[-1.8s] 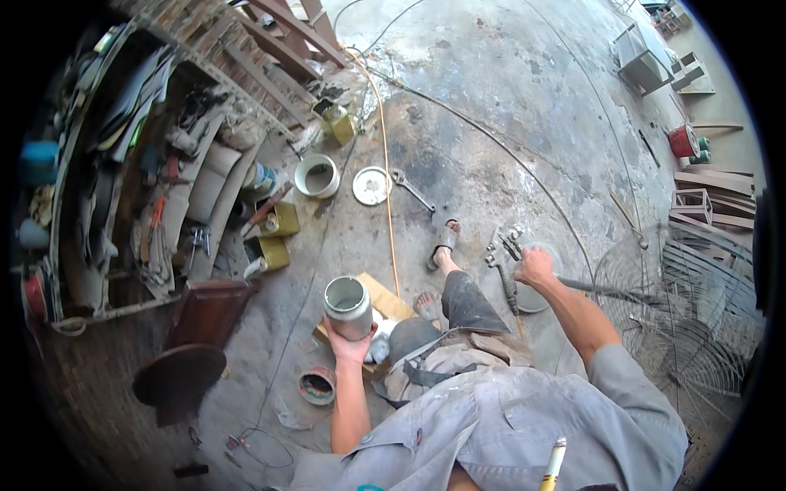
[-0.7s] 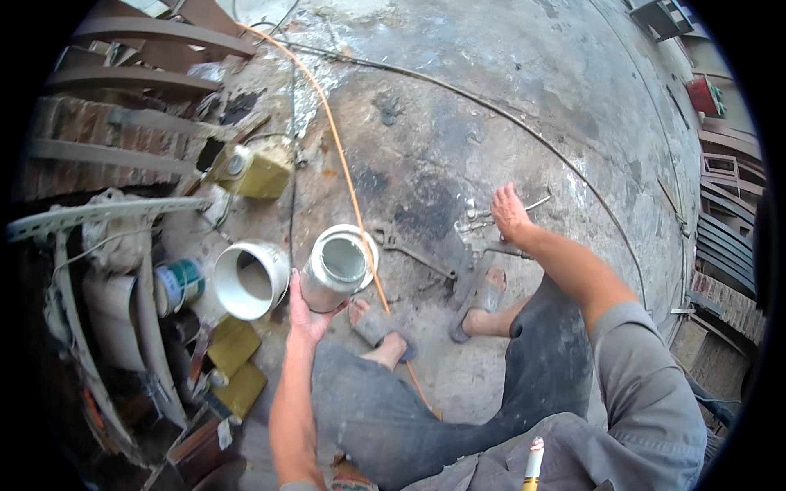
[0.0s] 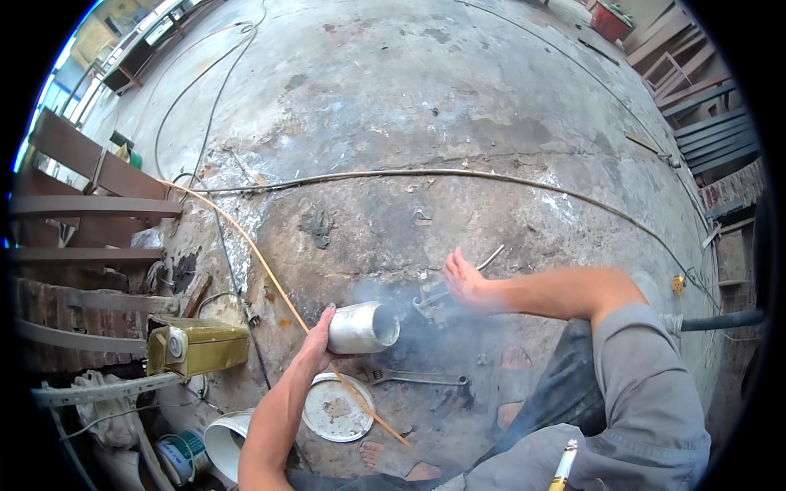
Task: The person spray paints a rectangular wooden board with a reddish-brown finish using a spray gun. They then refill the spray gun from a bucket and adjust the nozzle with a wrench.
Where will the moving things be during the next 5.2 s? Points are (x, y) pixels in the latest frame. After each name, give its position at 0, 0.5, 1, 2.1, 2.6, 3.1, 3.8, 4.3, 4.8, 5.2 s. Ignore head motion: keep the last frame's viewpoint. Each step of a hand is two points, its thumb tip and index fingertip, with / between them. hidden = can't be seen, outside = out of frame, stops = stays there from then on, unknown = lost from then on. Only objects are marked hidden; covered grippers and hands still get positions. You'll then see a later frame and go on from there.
metal paint cup: (364, 328) (358, 322) (357, 321) (342, 331) stops
metal spray gun: (440, 298) (440, 298) (440, 298) (440, 298) (440, 298) (440, 298) (440, 298) (453, 272) (448, 279) (452, 281)
cigarette: (564, 465) (564, 465) (564, 465) (459, 142) (547, 250) (532, 327) hidden hidden hidden hidden
left hand: (332, 307)/(349, 315) (329, 306)/(340, 317) (328, 308)/(337, 319) (324, 324)/(329, 326) (315, 328)/(322, 328) (316, 328)/(325, 329) (300, 365)/(301, 356) (324, 442)/(318, 438) (255, 472)/(257, 466) (247, 470)/(240, 460)
right hand: (461, 288)/(456, 273) (396, 243)/(378, 235) outside (469, 171)/(470, 160) (541, 263)/(540, 256) (527, 329)/(528, 325) (471, 314)/(455, 298) (472, 284)/(451, 263) (472, 299)/(451, 276) (477, 297)/(454, 277)

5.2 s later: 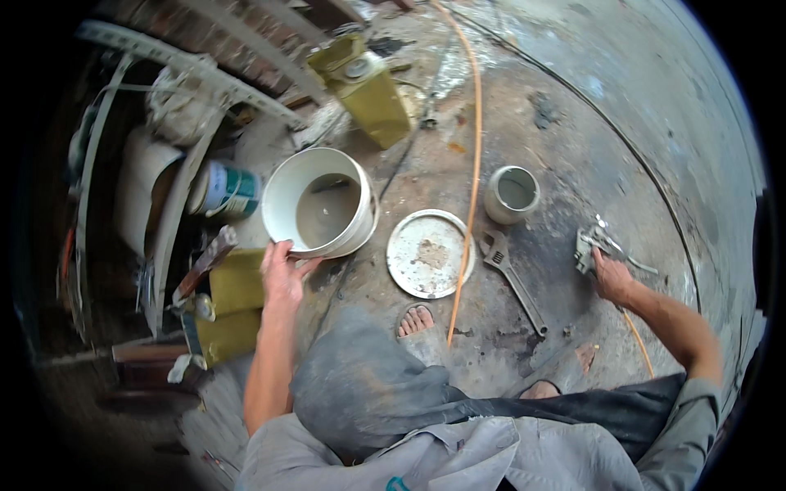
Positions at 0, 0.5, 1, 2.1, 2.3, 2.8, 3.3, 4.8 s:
white plastic bucket: (321, 204) (410, 190) (460, 186) (467, 183) (467, 182) (466, 182) (466, 182) (447, 179)
left hand: (288, 245)/(288, 232) (337, 208)/(340, 186) (388, 179)/(387, 156) (413, 160)/(399, 140) (416, 157)/(398, 138) (420, 157)/(400, 135) (426, 155)/(404, 133) (401, 153)/(395, 140)

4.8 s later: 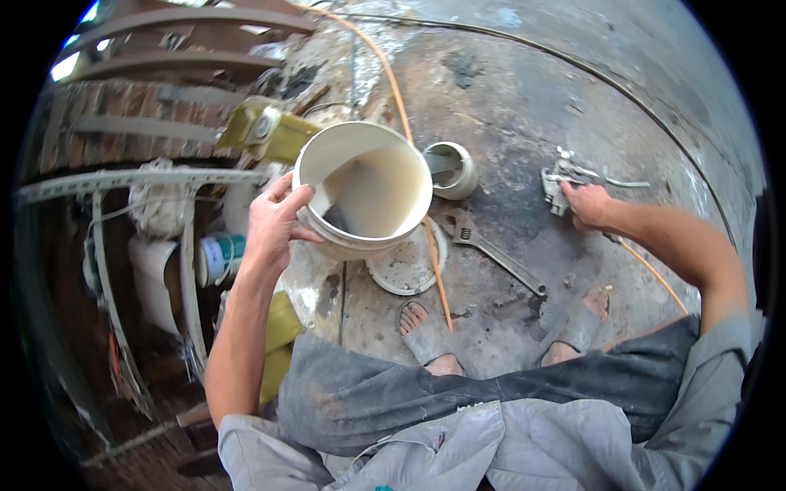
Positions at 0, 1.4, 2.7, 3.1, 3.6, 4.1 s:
metal paint cup: (451, 171) (451, 171) (459, 153) (456, 153) (448, 144) (451, 145)
metal spray gun: (564, 183) (439, 131) (437, 100) (429, 97) (439, 97) (430, 71)
white plastic bucket: (362, 189) (292, 252) stops
orange air hose: (656, 276) (509, 263) (491, 260) (503, 243) (500, 252) (477, 240)
left hand: (308, 187)/(309, 173) (325, 297)/(312, 290) (482, 176)/(437, 143) (479, 176)/(436, 140) (475, 167)/(440, 141) (467, 150)/(448, 130)
right hand: (581, 221)/(571, 188) (451, 159)/(439, 138) (439, 121)/(443, 100) (433, 114)/(436, 101) (443, 117)/(439, 101) (416, 78)/(426, 86)

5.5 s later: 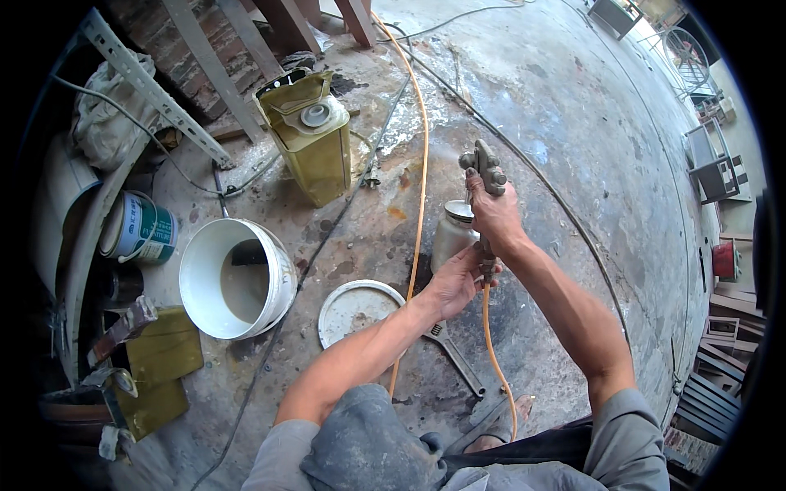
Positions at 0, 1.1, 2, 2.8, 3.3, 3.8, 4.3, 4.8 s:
metal paint cup: (453, 241) (453, 241) (468, 276) (456, 267) (455, 266) (455, 267) (462, 275) (463, 273)
metal spray gun: (485, 172) (481, 166) (508, 231) (471, 192) (464, 193) (466, 194) (558, 216) (531, 244)
orange air hose: (494, 356) (503, 345) (504, 383) (503, 366) (503, 365) (503, 366) (536, 384) (570, 376)
left hand: (476, 245)/(491, 247) (476, 257)/(476, 248) (476, 309)/(440, 268) (478, 287)/(440, 265) (477, 286)/(438, 266) (477, 289)/(438, 266) (459, 298)/(440, 250) (456, 266)/(442, 259)
right hand: (469, 174)/(469, 176) (463, 167)/(463, 185) (498, 235)/(488, 253) (456, 193)/(456, 209) (449, 194)/(452, 210) (453, 200)/(452, 204) (557, 226)/(533, 221) (517, 270)/(523, 222)

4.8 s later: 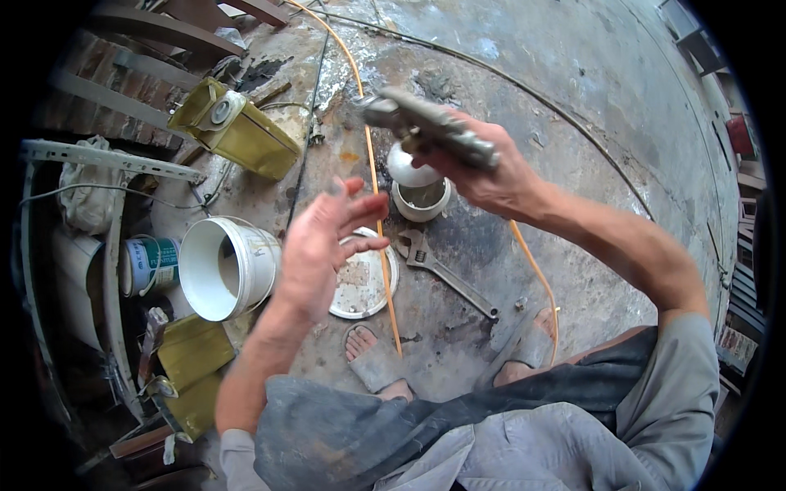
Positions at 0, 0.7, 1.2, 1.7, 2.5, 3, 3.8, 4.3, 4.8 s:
metal spray gun: (424, 130) (309, 256) (304, 266) (335, 261) (342, 235) (392, 214) (384, 200) (386, 200) (386, 214)
orange air hose: (540, 277) (645, 288) (594, 302) (520, 347) (534, 204) (439, 431) outside outside (281, 466)
left hand: (340, 184)/(362, 183) (263, 248)/(288, 241) (260, 256)/(287, 252) (297, 235)/(319, 234) (303, 216)/(323, 213) (352, 180)/(376, 185) (348, 176)/(380, 178) (340, 166)/(385, 170) (312, 163)/(373, 167)
right hand: (421, 165)/(402, 112) (413, 251)/(411, 245) (392, 284)/(398, 304) (416, 293)/(419, 313) (621, 175)/(600, 165) (495, 225)/(496, 230) (476, 248)/(466, 269) (473, 248)/(462, 266) (461, 256)/(463, 277)

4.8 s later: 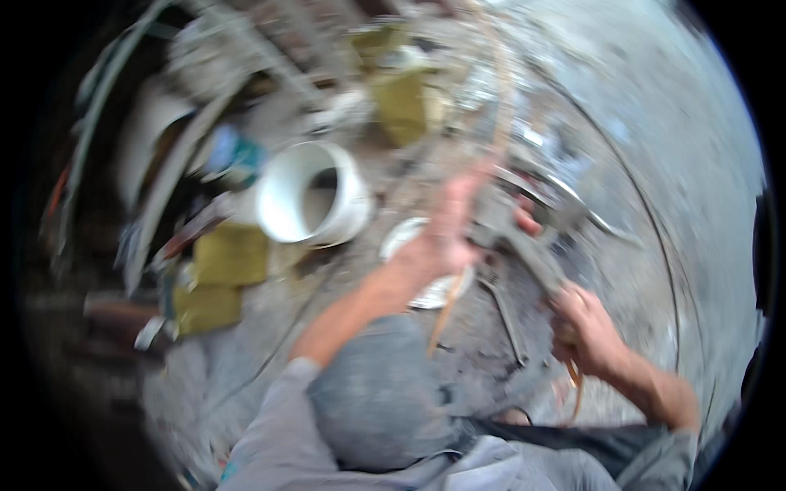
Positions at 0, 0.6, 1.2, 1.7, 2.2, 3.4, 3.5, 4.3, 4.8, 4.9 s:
metal spray gun: (516, 227) (510, 191) (501, 187) (423, 145) (414, 172) (413, 208) (413, 205) (413, 217) (394, 192) (398, 190)
adjustable wrench: (505, 319) (505, 319) (505, 319) (505, 319) (512, 297) (524, 237) (529, 235) (590, 247) (579, 194) (589, 205)
orange air hose: (576, 387) (596, 457) (522, 429) (642, 364) (639, 301) stops
left hand: (481, 150)/(519, 183) (474, 160)/(504, 160) (475, 152)/(506, 159) (403, 150)/(431, 129) (402, 189)/(409, 155) (405, 225)/(415, 203) (404, 226)/(414, 203) (390, 238)/(412, 204) (375, 215)/(390, 205) (378, 214)/(396, 207)
right hand: (554, 291)/(544, 310) (539, 261)/(524, 275) (552, 271)/(542, 282) (616, 304)/(624, 291) (492, 312)/(508, 293) (517, 267)/(510, 298) (518, 266)/(511, 297) (529, 270)/(507, 295) (553, 240)/(546, 254) (550, 234)/(547, 252)

